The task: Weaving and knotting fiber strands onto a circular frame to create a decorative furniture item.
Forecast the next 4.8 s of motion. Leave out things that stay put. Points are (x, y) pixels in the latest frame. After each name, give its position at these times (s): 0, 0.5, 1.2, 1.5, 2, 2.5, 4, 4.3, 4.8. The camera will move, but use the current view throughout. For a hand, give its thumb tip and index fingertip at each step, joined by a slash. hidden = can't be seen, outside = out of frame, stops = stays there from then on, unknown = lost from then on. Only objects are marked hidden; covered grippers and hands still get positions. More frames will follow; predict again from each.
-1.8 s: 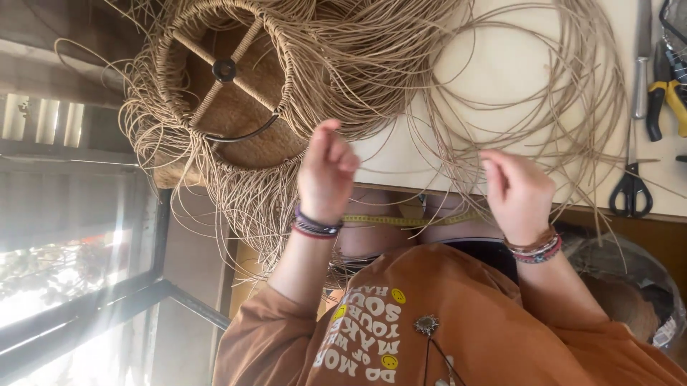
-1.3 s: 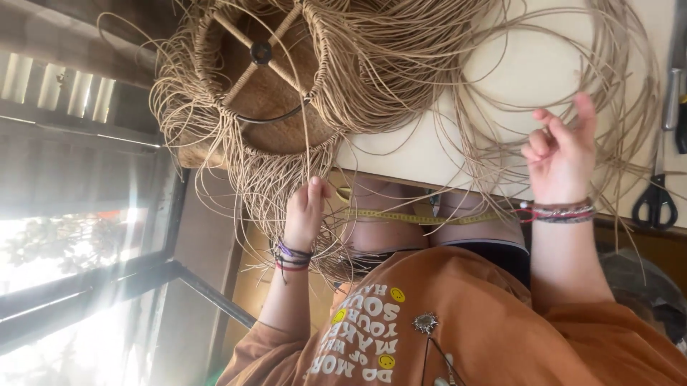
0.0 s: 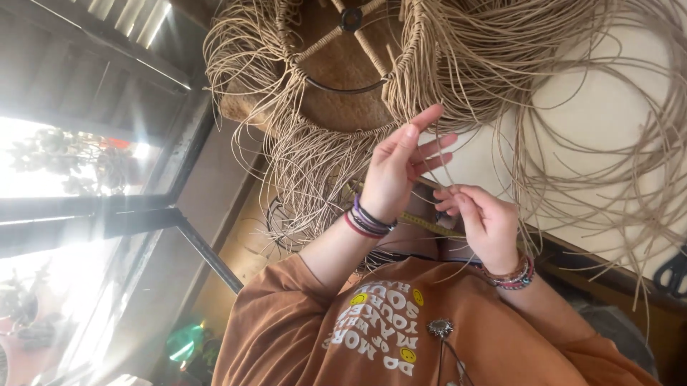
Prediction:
tan fiber strand: (438, 161) (443, 155) (438, 168) (421, 189) (391, 191) (361, 153) (353, 177) (377, 196) (357, 84)
left hand: (414, 127)/(435, 111) (444, 158)/(468, 144) (416, 152)/(358, 102) (425, 194)/(433, 153) (406, 230)/(384, 141) (312, 151)/(312, 155) (301, 181)/(312, 192) (289, 178)/(326, 179) (343, 92)/(343, 79)
right hand: (458, 194)/(447, 192) (463, 185)/(450, 183) (464, 182)/(456, 185) (430, 190)/(429, 192) (405, 186)/(417, 190) (458, 130)/(443, 143) (417, 171)/(409, 167) (423, 157)/(405, 165) (358, 76)/(357, 73)

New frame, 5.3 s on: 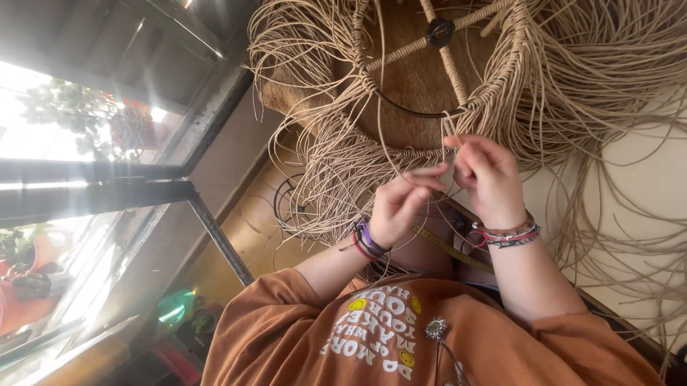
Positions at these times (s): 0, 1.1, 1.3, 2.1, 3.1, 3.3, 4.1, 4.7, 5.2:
tan fiber strand: (435, 167) (440, 146) (445, 137) (447, 132) (449, 125) (448, 128) (429, 175) (424, 154) (349, 107)
left hand: (428, 189)/(443, 188) (419, 190)/(441, 177) (435, 159)/(444, 131) (442, 174)/(453, 146) (388, 19)/(390, 69) (397, 44)/(404, 90) (428, 112)/(439, 143) (421, 124)/(440, 130) (372, 98)/(377, 109)
right hand: (467, 146)/(451, 136) (442, 146)/(438, 144) (451, 147)/(436, 150) (451, 147)/(437, 147) (444, 149)/(448, 151) (443, 147)/(441, 148) (424, 186)/(429, 197) (440, 139)/(444, 108) (441, 142)/(443, 108)

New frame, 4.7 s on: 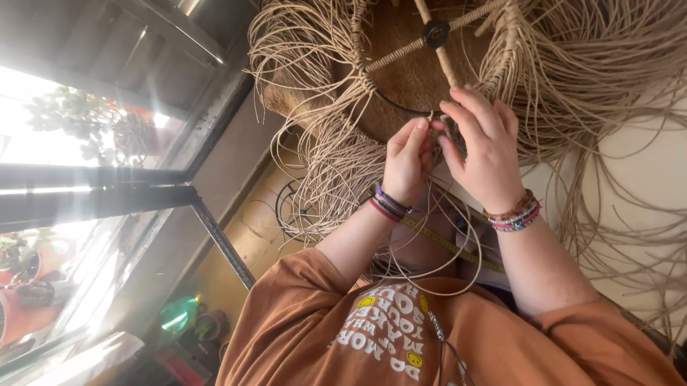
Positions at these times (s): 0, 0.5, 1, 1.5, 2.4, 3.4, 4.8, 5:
tan fiber strand: (425, 150) (351, 106) (329, 134) hidden hidden hidden hidden hidden
tan fiber strand: hidden hidden hidden (574, 227) (591, 231) (577, 258) (542, 246) (513, 216)
left hand: (422, 121)/(441, 126) (374, 97)/(378, 107) (314, 161)/(306, 156) (500, 263)/(518, 248) (567, 141)/(580, 171) (531, 265)/(554, 267) (538, 230)/(558, 234) (521, 204)/(551, 219)
right hand: (441, 135)/(444, 104) (442, 138)/(443, 104) (437, 165)/(447, 116) (568, 227)/(580, 222) (658, 248)/(660, 246) (600, 244)/(581, 262) (552, 264)/(534, 283) (557, 280)/(525, 258)

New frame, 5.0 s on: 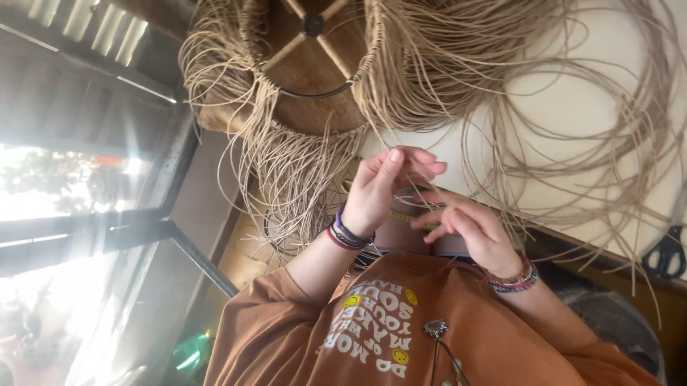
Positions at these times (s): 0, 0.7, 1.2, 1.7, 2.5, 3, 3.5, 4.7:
tan fiber strand: (397, 161) (404, 175) (362, 173) (347, 175) (343, 179) (338, 168) (356, 188) (345, 112)
left hand: (398, 148)/(432, 155) (403, 163)/(435, 166) (438, 235)/(445, 174) (252, 191)/(262, 188) (292, 172)/(294, 179) (265, 170)/(278, 170) (306, 169)/(332, 176) (326, 97)/(340, 87)
right hand: (450, 210)/(421, 197) (441, 217)/(419, 218) (425, 202)/(430, 216) (444, 175)/(446, 190) (399, 188)/(398, 200) (391, 170)/(402, 171) (399, 127)/(380, 130) (361, 119)/(364, 124)

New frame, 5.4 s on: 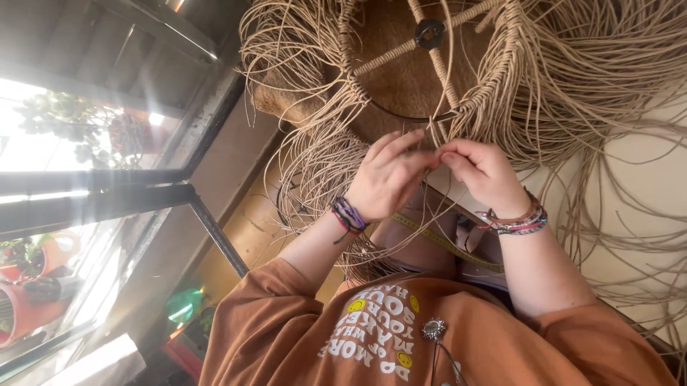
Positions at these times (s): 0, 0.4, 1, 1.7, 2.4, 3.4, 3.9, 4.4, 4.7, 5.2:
round metal frame with knotted cord fringe: (428, 34) (428, 34) (428, 34) (428, 34) (428, 34) (428, 32) (423, 30) (425, 36) (434, 41) (454, 39)
tan fiber strand: (436, 139) (436, 168) (439, 133) (437, 124) (425, 144) (293, 122) (282, 118) (313, 113) (320, 110) (324, 124)
left hand: (423, 172)/(434, 161) (339, 217)/(336, 167) (397, 114)/(408, 150) (365, 56)/(380, 108) (433, 134)/(432, 103) (303, 130)/(300, 134) (281, 183)/(288, 177) (354, 109)/(344, 115) (336, 114)/(339, 120) (301, 141)/(299, 144)
right hand: (444, 154)/(435, 159) (449, 150)/(441, 162) (445, 148)/(439, 142) (435, 150)/(434, 153) (423, 168)/(419, 172) (440, 129)/(431, 115) (367, 107)/(382, 103) (364, 99)/(382, 113) (374, 105)/(399, 123) (399, 118)/(411, 112)

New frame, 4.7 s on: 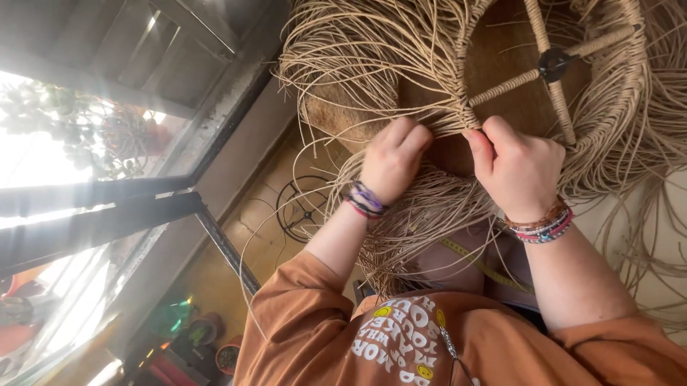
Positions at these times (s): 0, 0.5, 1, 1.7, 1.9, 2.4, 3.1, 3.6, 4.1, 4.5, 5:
round metal frame with knotted cord fringe: (553, 64) (567, 63) stops
tan fiber strand: (392, 127) (372, 137) hidden hidden hidden hidden hidden hidden hidden hidden hidden
tan fiber strand: hidden hidden hidden (629, 257) (638, 243) (659, 255) (549, 190) (590, 242) outside (640, 278) (608, 275)
left hand: (418, 133)/(423, 141) (349, 155)/(349, 158) (438, 209)/(442, 210) (605, 274)/(629, 266) (615, 281)/(633, 275) (669, 265)/(662, 242) (533, 191)/(557, 204) (580, 243)/(596, 256) (619, 312)/(655, 306) (644, 281)/(672, 272) (634, 290)/(647, 264)
right hand: (469, 127)/(493, 149) (490, 142)/(499, 136) (498, 185)/(516, 145) (614, 253)/(630, 250) (629, 240)/(643, 241) (655, 259)/(658, 257) outside outside (674, 293)/(658, 292) (617, 279)/(602, 286) (581, 280)/(564, 286)

